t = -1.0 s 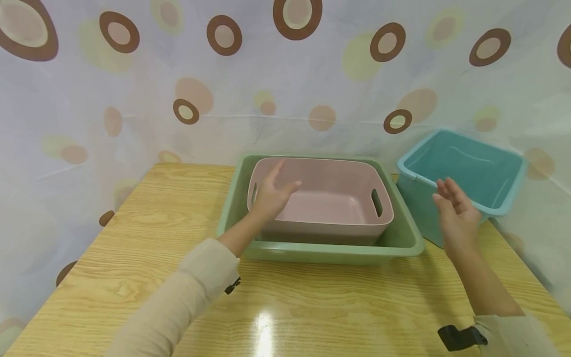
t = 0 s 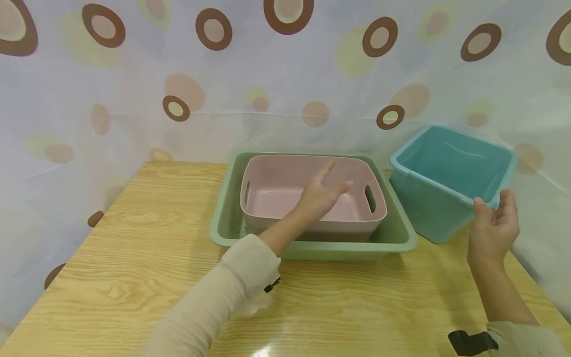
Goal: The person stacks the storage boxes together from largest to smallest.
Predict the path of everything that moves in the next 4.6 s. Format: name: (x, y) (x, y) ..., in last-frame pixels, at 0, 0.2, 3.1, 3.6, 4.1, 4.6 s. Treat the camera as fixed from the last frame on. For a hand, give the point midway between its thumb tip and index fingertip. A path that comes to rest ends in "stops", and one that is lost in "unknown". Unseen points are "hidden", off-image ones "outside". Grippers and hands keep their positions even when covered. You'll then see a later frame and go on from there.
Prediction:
blue plastic storage box: (451, 182) (451, 182) (456, 193) (464, 200) stops
left hand: (347, 169) (357, 170) (401, 181) (411, 185) (415, 186) (418, 188)
right hand: (494, 192) (501, 194) (505, 209) unknown

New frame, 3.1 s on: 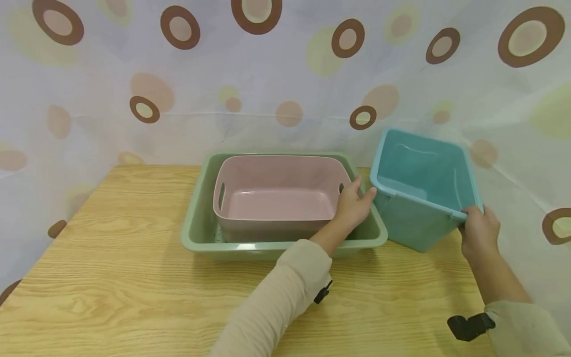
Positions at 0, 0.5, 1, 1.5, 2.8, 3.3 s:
left hand: (372, 180) (381, 183) (385, 184) (388, 186) (407, 206) (402, 205)

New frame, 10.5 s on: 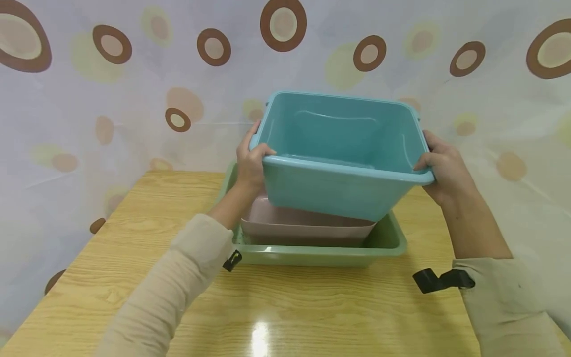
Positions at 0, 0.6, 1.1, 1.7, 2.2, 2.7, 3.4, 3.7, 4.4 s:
blue plastic storage box: hidden (323, 155) (319, 159) (317, 171) (315, 179) (311, 184) stops

